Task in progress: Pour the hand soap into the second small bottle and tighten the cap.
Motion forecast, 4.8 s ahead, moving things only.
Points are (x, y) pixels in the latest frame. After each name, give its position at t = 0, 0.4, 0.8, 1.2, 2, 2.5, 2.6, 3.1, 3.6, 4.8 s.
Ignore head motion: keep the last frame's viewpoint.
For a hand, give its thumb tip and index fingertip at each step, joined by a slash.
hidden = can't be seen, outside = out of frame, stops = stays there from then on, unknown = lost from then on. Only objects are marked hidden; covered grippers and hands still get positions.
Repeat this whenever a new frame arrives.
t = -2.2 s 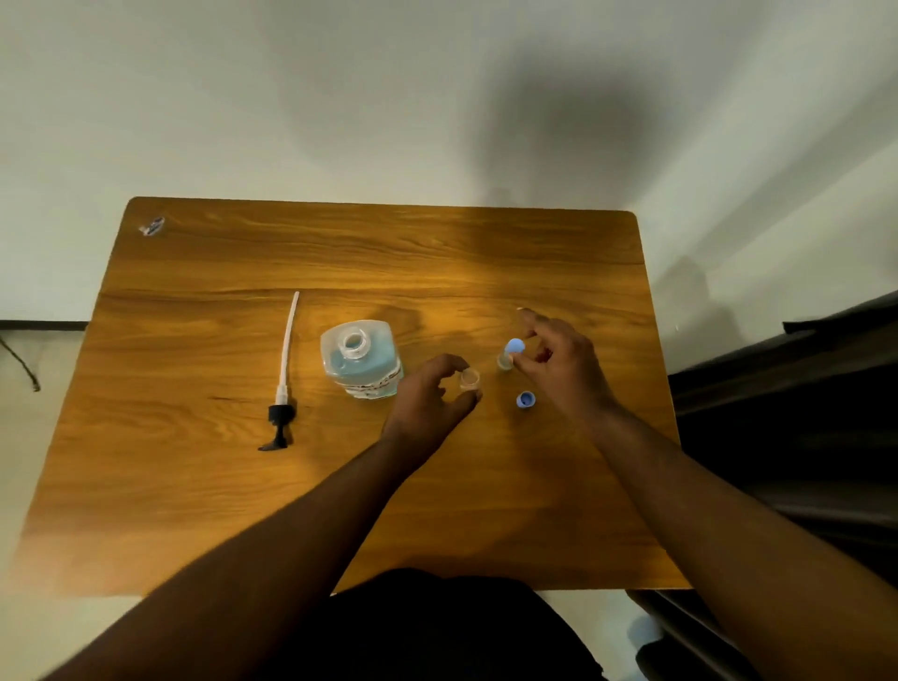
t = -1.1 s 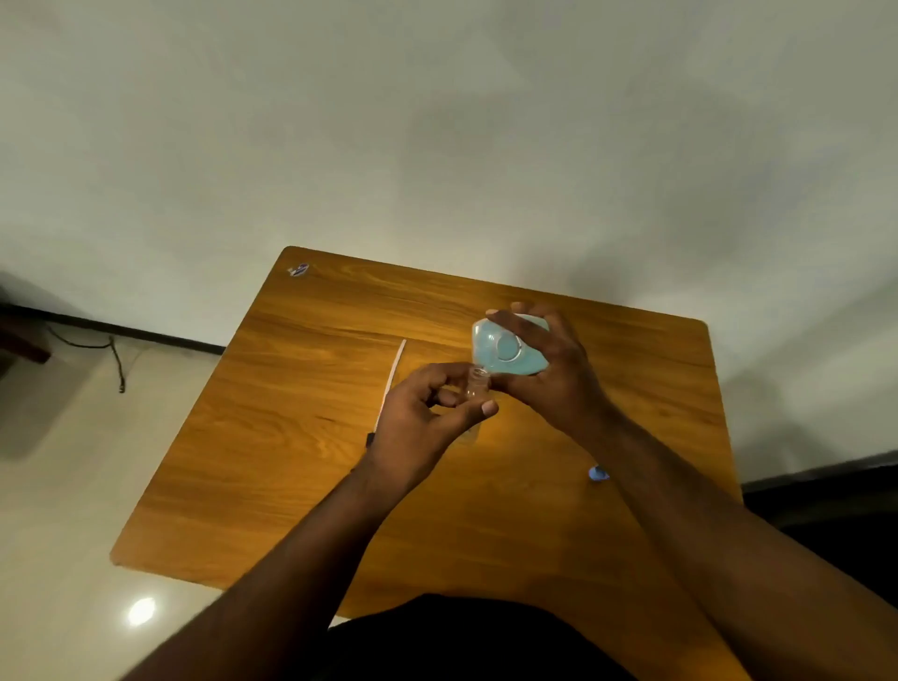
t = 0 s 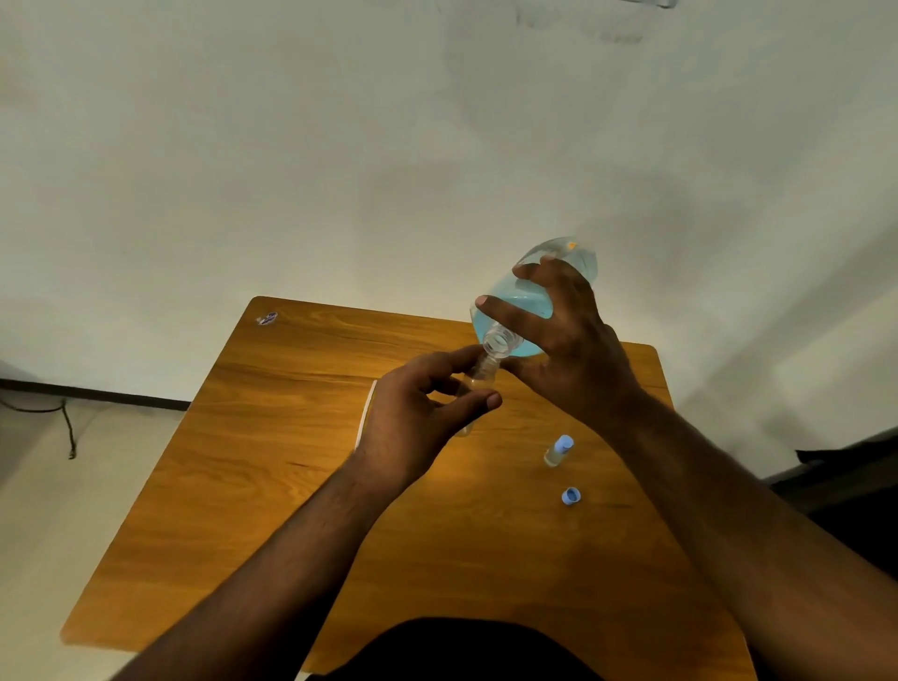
large clear hand soap bottle: (530, 299) (537, 288) (541, 280) (546, 279) (544, 278) (545, 278) (546, 276) (546, 276) (548, 278) (484, 435)
small clear bottle: (478, 385) (482, 383) (486, 382) (487, 385) (486, 384) (486, 383) (487, 383) (488, 381) (491, 384) (445, 401)
left hand: (495, 395)/(481, 334) (496, 392)/(484, 335) (502, 394)/(483, 335) (503, 392)/(489, 335) (504, 393)/(485, 334) (506, 394)/(486, 334) (504, 393)/(487, 334) (506, 393)/(489, 332) (507, 395)/(493, 337) (457, 417)/(449, 383)
right hand: (501, 356)/(488, 293) (509, 349)/(491, 289) (514, 347)/(492, 287) (517, 343)/(496, 287) (515, 345)/(494, 285) (516, 344)/(495, 284) (516, 345)/(494, 284) (516, 342)/(497, 282) (519, 345)/(500, 286) (459, 444)/(475, 395)

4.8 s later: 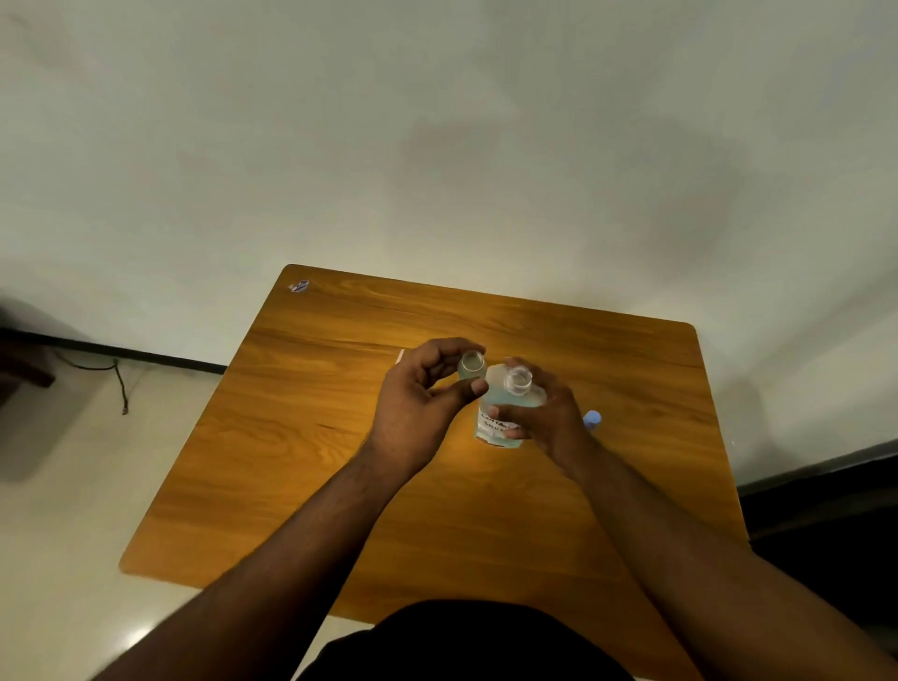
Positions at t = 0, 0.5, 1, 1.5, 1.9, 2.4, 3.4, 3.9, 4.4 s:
large clear hand soap bottle: (509, 406) (512, 425) stops
small clear bottle: (471, 368) (496, 404) (509, 413) (516, 418) (532, 403) (530, 405) (535, 407) (546, 409) (579, 421)
small blue cap: hidden hidden (588, 475) (571, 426) (558, 386) (548, 391) (553, 394) (564, 398) (604, 409)
left hand: (483, 384)/(476, 350) (509, 416)/(505, 386) (524, 420)/(521, 395) (532, 430)/(528, 399) (545, 420)/(542, 365) (544, 421)/(529, 337) (547, 421)/(533, 337) (563, 424)/(544, 329) (597, 441)/(583, 359)
right hand: (484, 412)/(502, 365) (506, 451)/(534, 372) (587, 503)/(581, 467) (558, 440)/(561, 408) (549, 404)/(552, 366) (546, 401)/(531, 373) (545, 403)/(536, 376) (559, 401)/(553, 381) (595, 412)/(597, 390)

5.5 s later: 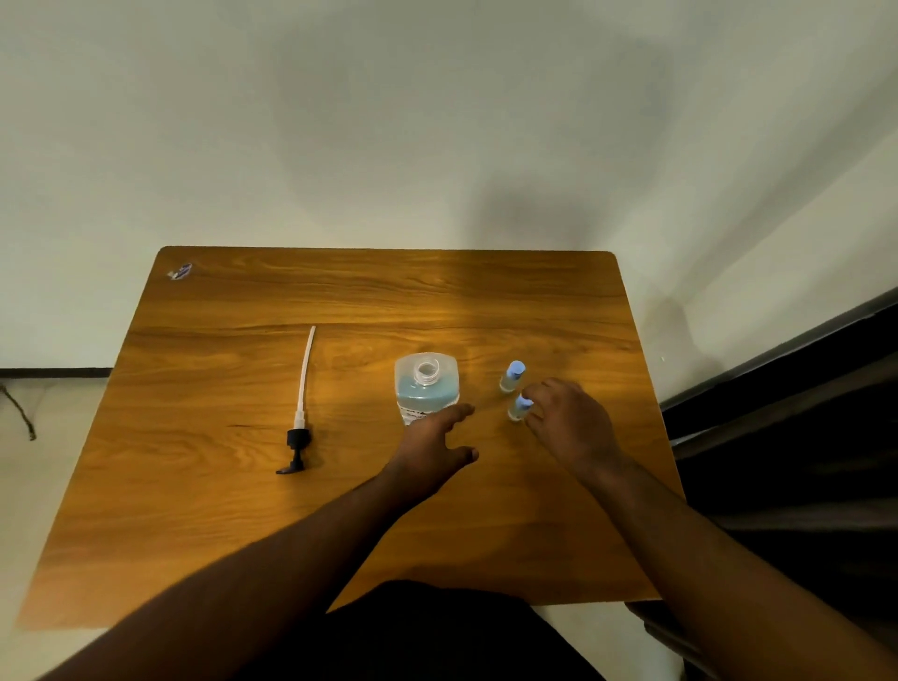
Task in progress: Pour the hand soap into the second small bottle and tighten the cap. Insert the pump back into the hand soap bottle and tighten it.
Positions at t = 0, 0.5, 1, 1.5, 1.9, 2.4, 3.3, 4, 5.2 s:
black pump with white tube: (299, 434) (299, 434) (299, 437) (324, 249) (482, 230) (438, 327) (424, 362) stops
left hand: (476, 451)/(469, 401) (316, 484)/(309, 450) (255, 513)/(248, 479) (339, 417)/(324, 385) (418, 401)/(401, 352) (422, 396)/(419, 359) (422, 398)/(405, 347) stops
right hand: (525, 409)/(523, 393) (359, 463)/(356, 461) (305, 462)/(301, 454) (311, 272)/(300, 234) (456, 268)/(470, 192) (430, 351)/(428, 305) (424, 387)/(418, 343) (408, 388)/(420, 342) (418, 383)/(420, 343)

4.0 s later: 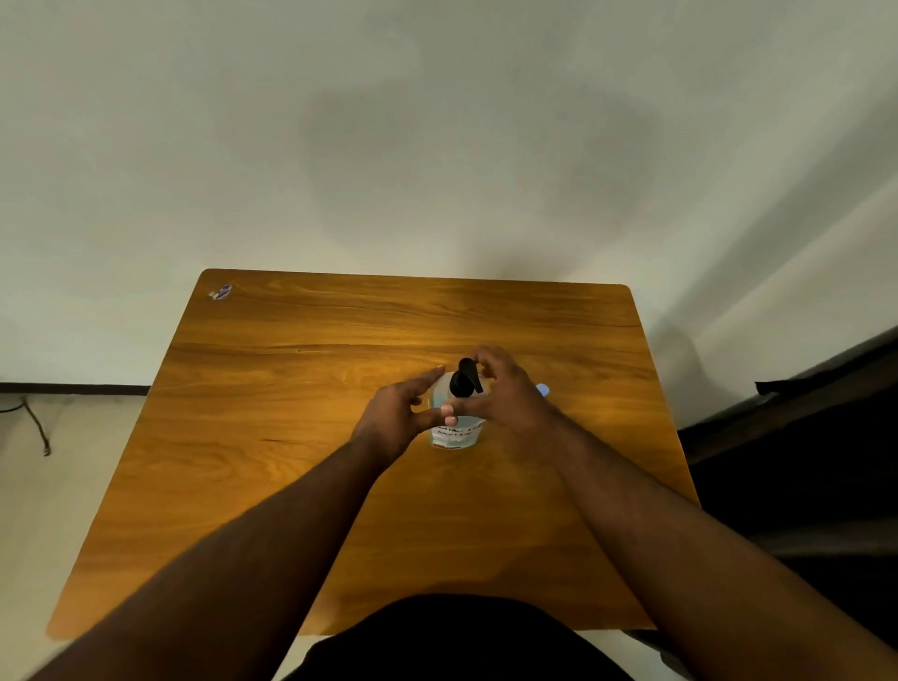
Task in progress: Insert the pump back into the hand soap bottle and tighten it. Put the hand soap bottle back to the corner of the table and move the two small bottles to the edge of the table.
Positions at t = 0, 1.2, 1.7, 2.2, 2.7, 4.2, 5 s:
large clear hand soap bottle: (457, 414) (459, 413) (457, 410) (454, 411) (409, 382) (226, 282) (226, 282)
black pump with white tube: (464, 381) (464, 377) (467, 375) (467, 376) (397, 340) (183, 212) hidden
left hand: (455, 415)/(437, 362) (460, 416)/(441, 363) (466, 416)/(442, 370) (463, 413)/(433, 364) (345, 418)/(319, 367) (353, 376)/(346, 342) (534, 415)/(536, 389)
right hand: (447, 402)/(458, 360) (457, 397)/(457, 361) (453, 401)/(451, 354) (453, 403)/(456, 361) (393, 396)/(396, 342) (368, 320)/(360, 298) (548, 443)/(547, 404)

